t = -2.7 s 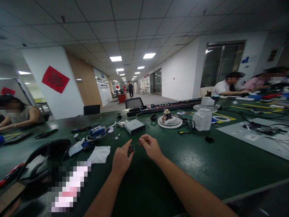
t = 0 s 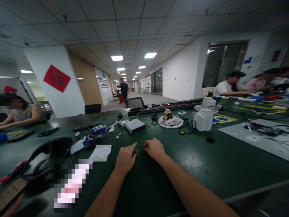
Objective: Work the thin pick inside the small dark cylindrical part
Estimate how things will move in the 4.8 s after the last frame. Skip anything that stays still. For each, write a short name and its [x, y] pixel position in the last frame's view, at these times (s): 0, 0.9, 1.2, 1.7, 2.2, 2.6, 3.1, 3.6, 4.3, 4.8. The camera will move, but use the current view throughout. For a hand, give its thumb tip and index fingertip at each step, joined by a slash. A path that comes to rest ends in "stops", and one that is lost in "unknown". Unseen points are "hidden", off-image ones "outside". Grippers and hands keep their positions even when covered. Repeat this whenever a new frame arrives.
thin metal pick with red handle: [154, 145] [145, 146] stops
left hand: [135, 153]/[137, 143] [136, 154]/[139, 143] [136, 154]/[139, 143] [136, 154]/[139, 144] [135, 154]/[138, 144] [134, 153]/[138, 143] [135, 155]/[139, 144] [136, 154]/[141, 144] [134, 152]/[138, 143] [135, 151]/[134, 149]
right hand: [145, 149]/[144, 147] [139, 150]/[138, 149] [140, 149]/[138, 148] [139, 149]/[138, 150] [139, 149]/[138, 151] [139, 150]/[139, 149] [139, 149]/[139, 149] [138, 150]/[137, 148] [136, 151]/[136, 149] [137, 150]/[134, 148]

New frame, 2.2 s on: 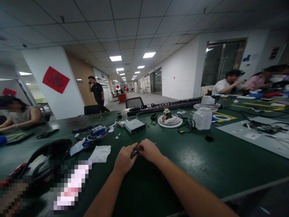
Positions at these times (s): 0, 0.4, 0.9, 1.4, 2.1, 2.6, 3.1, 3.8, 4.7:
thin metal pick with red handle: [142, 148] [142, 147] [143, 146] [144, 146] [143, 146] [142, 147] [143, 148] [144, 139] [142, 141]
left hand: [135, 154]/[138, 144] [134, 153]/[137, 143] [135, 155]/[138, 144] [136, 154]/[141, 144] [134, 152]/[137, 143] [134, 151]/[134, 150] [134, 155]/[139, 152] [133, 150]/[134, 142] [133, 149]/[134, 142]
right hand: [139, 150]/[138, 151] [139, 150]/[138, 150] [139, 150]/[139, 149] [138, 150]/[137, 148] [136, 151]/[135, 149] [136, 150]/[134, 149] [137, 153]/[139, 152] [142, 140]/[140, 138] [142, 135]/[141, 139]

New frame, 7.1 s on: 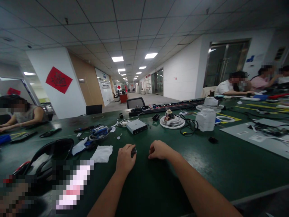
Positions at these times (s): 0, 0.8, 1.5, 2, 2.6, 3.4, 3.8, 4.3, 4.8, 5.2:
thin metal pick with red handle: [153, 149] [146, 146] [146, 146] [146, 146] [147, 143] [145, 145] stops
small thin metal ring: [150, 158] [139, 148] [138, 149] hidden hidden hidden hidden hidden hidden hidden
right hand: [150, 158]/[151, 156] [141, 149]/[140, 148] [139, 150]/[140, 149] [140, 151]/[140, 148] [142, 146]/[141, 144] [140, 149]/[138, 147] [140, 150]/[137, 148] stops

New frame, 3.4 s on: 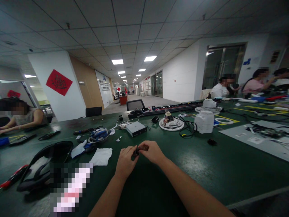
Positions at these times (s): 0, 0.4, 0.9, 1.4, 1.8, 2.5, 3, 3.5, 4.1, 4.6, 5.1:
thin metal pick with red handle: [144, 148] [145, 149] [144, 150] [145, 149] [145, 149] [146, 150] [145, 149] [145, 148] [147, 140] [145, 141] [145, 142]
left hand: [136, 155]/[138, 147] [136, 156]/[139, 147] [135, 156]/[139, 149] [135, 156]/[139, 147] [136, 157]/[140, 148] [136, 157]/[139, 147] [138, 158]/[139, 153] [137, 156]/[139, 150] [135, 153]/[135, 147] stops
right hand: [139, 152]/[137, 149] [139, 152]/[136, 151] [140, 153]/[138, 152] [140, 153]/[138, 152] [140, 154]/[138, 152] [140, 155]/[139, 153] [139, 155]/[138, 153] [140, 151]/[140, 150] [149, 133]/[148, 136] [146, 136]/[145, 139] [146, 137]/[145, 141]

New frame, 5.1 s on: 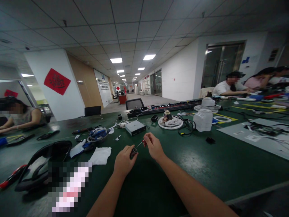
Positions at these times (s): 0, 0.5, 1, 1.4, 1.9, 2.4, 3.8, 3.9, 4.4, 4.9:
thin metal pick with red handle: [144, 141] [143, 143] [144, 143] [143, 144] [149, 136] [147, 150] [144, 148] stops
right hand: [145, 135]/[144, 139] [144, 137]/[143, 141] [145, 136]/[144, 141] [144, 137]/[143, 141] [149, 136]/[145, 136] [139, 157]/[138, 153] [138, 150]/[136, 151] [139, 150]/[137, 150] [139, 151]/[138, 150] [139, 150]/[139, 150]

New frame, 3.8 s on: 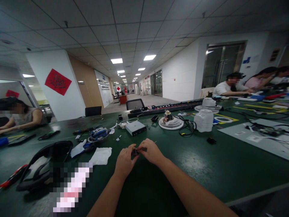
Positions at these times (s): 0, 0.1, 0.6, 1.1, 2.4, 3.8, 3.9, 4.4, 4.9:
thin metal pick with red handle: [144, 148] [144, 148] [143, 148] [144, 148] [146, 138] [144, 143] stops
right hand: [139, 151]/[136, 151] [139, 150]/[137, 151] [140, 152]/[139, 151] [139, 151]/[140, 150] [144, 142]/[141, 140] [146, 136]/[144, 141] [145, 137]/[143, 141] [145, 137]/[143, 141] [143, 139]/[143, 142]

